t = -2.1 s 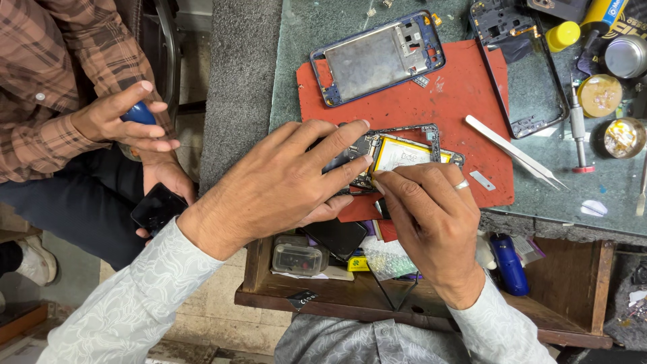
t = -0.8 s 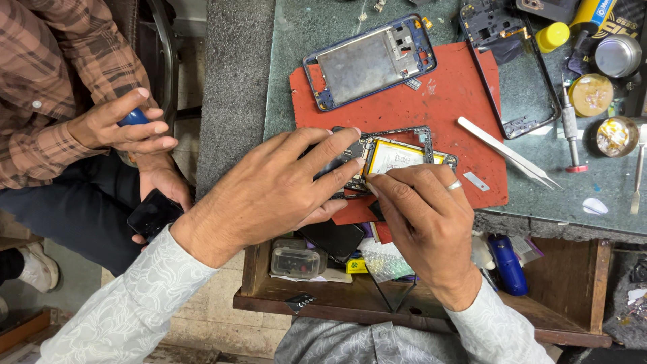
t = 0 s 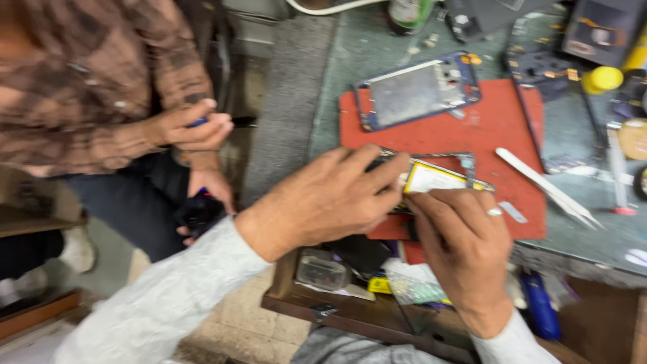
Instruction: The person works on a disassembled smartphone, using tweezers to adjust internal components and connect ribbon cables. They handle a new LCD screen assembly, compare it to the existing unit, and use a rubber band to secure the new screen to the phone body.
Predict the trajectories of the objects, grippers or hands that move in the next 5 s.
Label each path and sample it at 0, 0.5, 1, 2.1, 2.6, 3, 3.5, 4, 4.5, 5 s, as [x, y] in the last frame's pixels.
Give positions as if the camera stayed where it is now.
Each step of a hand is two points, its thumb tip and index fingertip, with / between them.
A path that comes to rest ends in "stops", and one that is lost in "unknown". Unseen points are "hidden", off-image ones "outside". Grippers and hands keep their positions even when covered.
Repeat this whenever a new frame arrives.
disassembled black smartphone: [421, 180] [438, 189] [433, 183] [446, 213] [440, 232] [418, 231] [410, 217] [413, 217] [420, 219] [442, 221]
left hand: [381, 202]/[384, 182] [389, 226]/[412, 177] [385, 215]/[411, 172] [394, 243]/[421, 206] [406, 268]/[448, 221] [395, 269]/[445, 233] [367, 236]/[401, 181] [362, 238]/[389, 185] [376, 236]/[401, 187] [394, 241]/[414, 184]
right hand: [416, 207]/[414, 191] [432, 213]/[432, 198] [428, 208]/[429, 192] [461, 232]/[471, 206] [424, 266]/[430, 246] [407, 264]/[406, 247] [408, 245]/[413, 233] [413, 253]/[408, 233] [431, 252]/[453, 205] [451, 257]/[477, 203]

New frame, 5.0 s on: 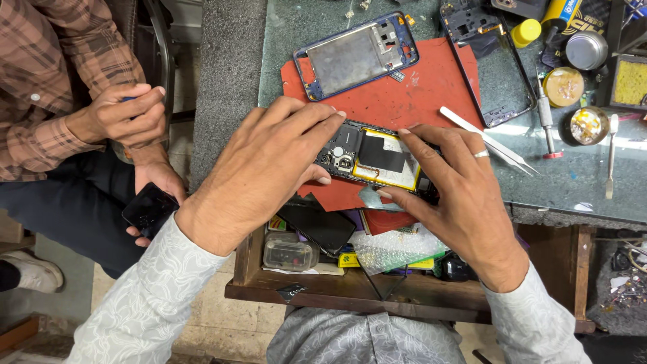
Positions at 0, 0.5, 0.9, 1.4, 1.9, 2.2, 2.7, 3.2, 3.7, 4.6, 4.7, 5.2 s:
disassembled black smartphone: [372, 157] [407, 151] [394, 153] [388, 172] [394, 177] [408, 181] [407, 160] [389, 168] [389, 155] [373, 149] [376, 149] [379, 156]
silver tweezers: [488, 142] [488, 142] [488, 142] [488, 142] [488, 142] [488, 142] [488, 142] [488, 142] [488, 142] [513, 146] [553, 210] [447, 239]
left hand: [325, 186]/[337, 118] [352, 180]/[364, 107] [344, 176]/[357, 111] [338, 196]/[367, 142] [355, 174]/[373, 153] [355, 179]/[378, 160] [398, 185]/[347, 109] [396, 167]/[380, 120] [401, 158]/[386, 115] [378, 145]/[363, 108] [380, 146]/[366, 108] [385, 153]/[363, 119]
right hand: [388, 196]/[405, 133] [423, 193]/[449, 111] [414, 193]/[433, 122] [409, 205]/[427, 152] [419, 195]/[430, 170] [437, 197]/[439, 172] [448, 194]/[450, 176] [436, 194]/[433, 176] [438, 180]/[442, 158] [554, 144]/[577, 133] [543, 166]/[591, 151] [456, 188]/[476, 173]

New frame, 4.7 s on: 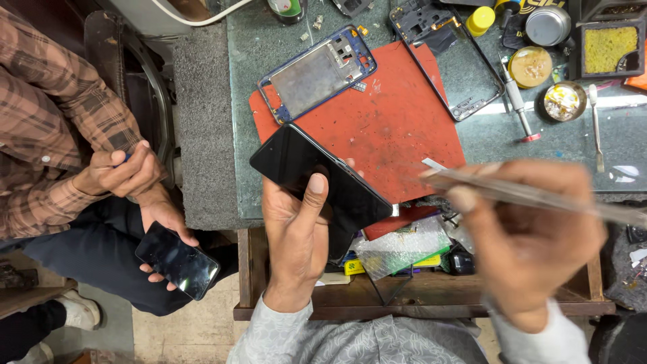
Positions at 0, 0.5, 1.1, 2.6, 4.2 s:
disassembled black smartphone: [320, 180] [326, 185] [324, 185] [319, 194] [331, 234]
silver tweezers: [536, 197] [436, 240] [428, 243] [421, 248] [442, 170]
left hand: [321, 178]/[307, 143] [328, 183]/[308, 152] [331, 184]/[312, 153] [327, 194]/[306, 166] [306, 220]/[308, 197]
right hand: [465, 179]/[505, 161] [391, 209]/[402, 195] [384, 211]/[391, 196] [370, 222]/[374, 214] [362, 214]/[330, 201]

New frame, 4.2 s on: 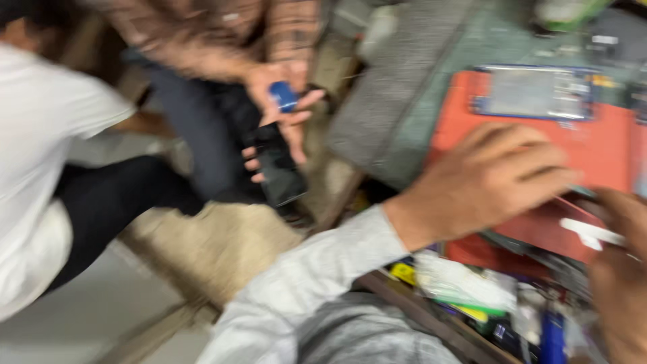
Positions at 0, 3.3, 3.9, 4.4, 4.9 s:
silver tweezers: [602, 236] hidden hidden outside outside
blue phone frame with metal plate: [533, 93] [533, 93] [533, 93] [533, 93] [494, 100]

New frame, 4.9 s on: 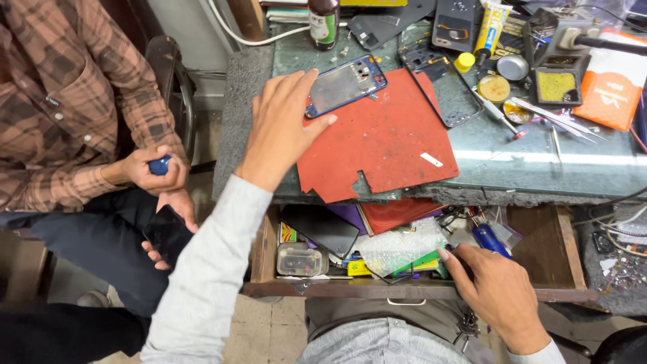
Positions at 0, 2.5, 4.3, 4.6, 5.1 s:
blue phone frame with metal plate: [344, 87] [344, 57] stops
black replacement screen with teal print: hidden outside [422, 114] [418, 118] [400, 160]
left hand: [331, 122]/[311, 69] outside/[217, 357] unknown
right hand: [444, 256]/[462, 263] [388, 240]/[385, 228] [442, 134]/[444, 118] [441, 137]/[444, 120] [430, 168]/[425, 151]

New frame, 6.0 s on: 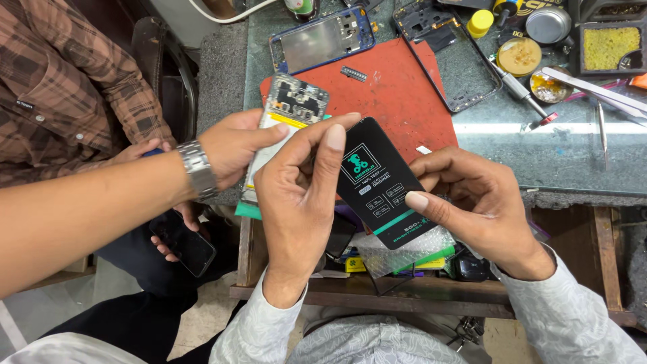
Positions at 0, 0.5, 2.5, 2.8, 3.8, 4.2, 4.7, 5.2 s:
black replacement screen with teal print: [382, 183] [382, 180] hidden hidden hidden outside stops
open phone with LCD COMBO screen: [283, 126] [283, 126] [283, 126] [283, 126] [334, 111] [351, 81] [369, 25] [385, 28]
left hand: [347, 138]/[354, 118] [343, 147]/[338, 140] [241, 186]/[236, 167] [217, 206]/[212, 193] [347, 155]/[296, 94] [322, 107]/[366, 98] [332, 67]/[386, 67] [336, 70]/[394, 71]

